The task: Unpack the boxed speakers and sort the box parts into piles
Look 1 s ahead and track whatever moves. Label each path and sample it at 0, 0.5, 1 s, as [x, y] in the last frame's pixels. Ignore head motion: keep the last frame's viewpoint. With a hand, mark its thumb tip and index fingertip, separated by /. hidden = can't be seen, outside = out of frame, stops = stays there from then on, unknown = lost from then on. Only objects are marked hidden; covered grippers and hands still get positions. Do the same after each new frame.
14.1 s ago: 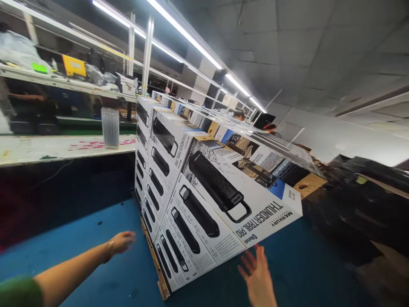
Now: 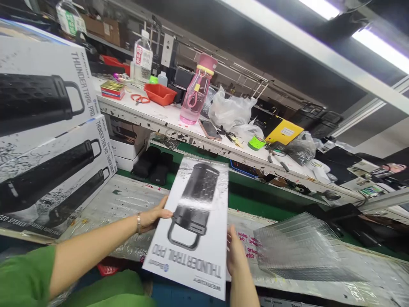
printed speaker box cover: [193, 220] [104, 212] [113, 213]
white inner speaker box: hidden [210, 224] [217, 246]
left hand: [169, 216]/[176, 199] [110, 207]/[95, 189] [111, 211]/[115, 211]

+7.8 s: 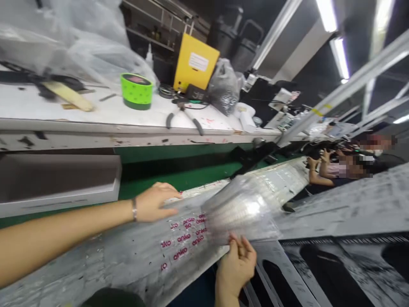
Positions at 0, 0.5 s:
clear plastic sleeve: [233, 211] [258, 223]
left hand: [176, 210]/[181, 198] [292, 238]/[280, 237]
right hand: [231, 235]/[237, 235] [279, 248]/[289, 235]

